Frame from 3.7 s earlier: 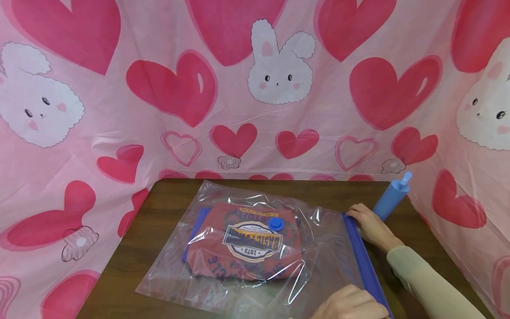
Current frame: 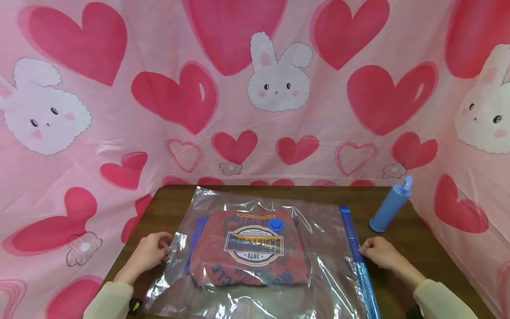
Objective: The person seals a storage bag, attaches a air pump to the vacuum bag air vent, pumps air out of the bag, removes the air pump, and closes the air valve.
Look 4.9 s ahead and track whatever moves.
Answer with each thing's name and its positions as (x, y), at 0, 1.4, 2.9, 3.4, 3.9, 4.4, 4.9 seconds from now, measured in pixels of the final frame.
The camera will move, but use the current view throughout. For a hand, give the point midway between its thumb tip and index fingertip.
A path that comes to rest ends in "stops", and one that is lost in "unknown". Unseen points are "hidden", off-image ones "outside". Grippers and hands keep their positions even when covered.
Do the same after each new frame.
left hand: (168, 247) (170, 248) (174, 242) (172, 236) (208, 213) (246, 215) (261, 219)
right hand: (364, 255) (358, 243) (359, 243) (359, 241) (346, 227) (305, 216) (274, 217)

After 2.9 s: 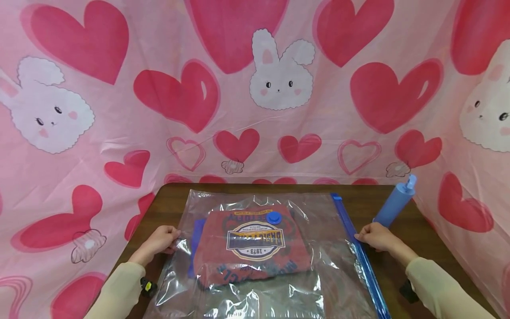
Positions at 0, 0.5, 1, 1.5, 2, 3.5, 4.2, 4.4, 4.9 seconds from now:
left hand: (176, 239) (175, 233) (210, 211) (248, 213) (264, 217) stops
right hand: (361, 241) (362, 240) (348, 225) (307, 215) (276, 215) (271, 221) (273, 222) stops

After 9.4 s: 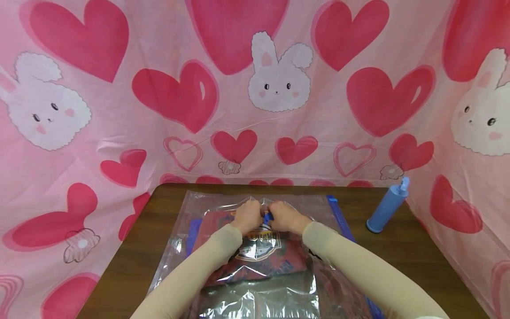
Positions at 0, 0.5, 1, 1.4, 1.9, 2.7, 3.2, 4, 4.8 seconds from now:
round blue valve cap: (269, 215) (268, 215) (267, 216) (268, 216) (267, 216) (270, 214) (280, 213) (331, 230) (380, 257)
left hand: (259, 219) (258, 219) (260, 220) (259, 219) (259, 220) (260, 219) (256, 216) (251, 235) (236, 249)
right hand: (270, 222) (266, 223) (263, 222) (267, 222) (265, 221) (268, 218) (276, 215) (329, 233) (379, 260)

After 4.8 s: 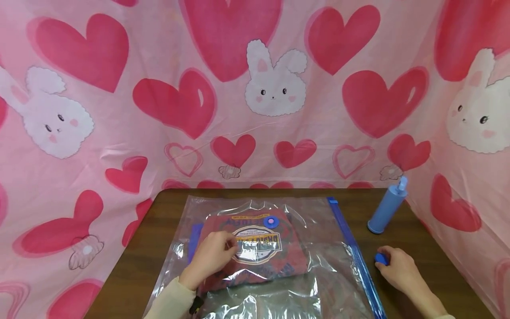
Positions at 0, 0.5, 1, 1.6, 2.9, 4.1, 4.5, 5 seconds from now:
left hand: (237, 253) (239, 259) stops
right hand: (381, 261) (383, 265) (382, 264) (384, 254) (400, 199) (396, 200) (393, 199) (391, 199)

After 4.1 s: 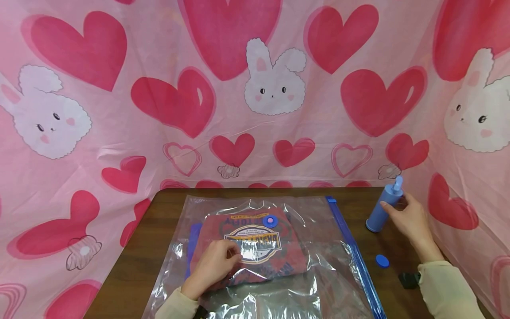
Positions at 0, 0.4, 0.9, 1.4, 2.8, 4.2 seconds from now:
light blue hand air pump: (384, 206) (382, 207) (380, 207) (377, 205) (348, 191) (313, 197)
left hand: (240, 262) (240, 261) (240, 259) (241, 256) (245, 251) (246, 252)
right hand: (394, 199) (392, 198) (389, 198) (387, 197) (356, 181) (317, 187)

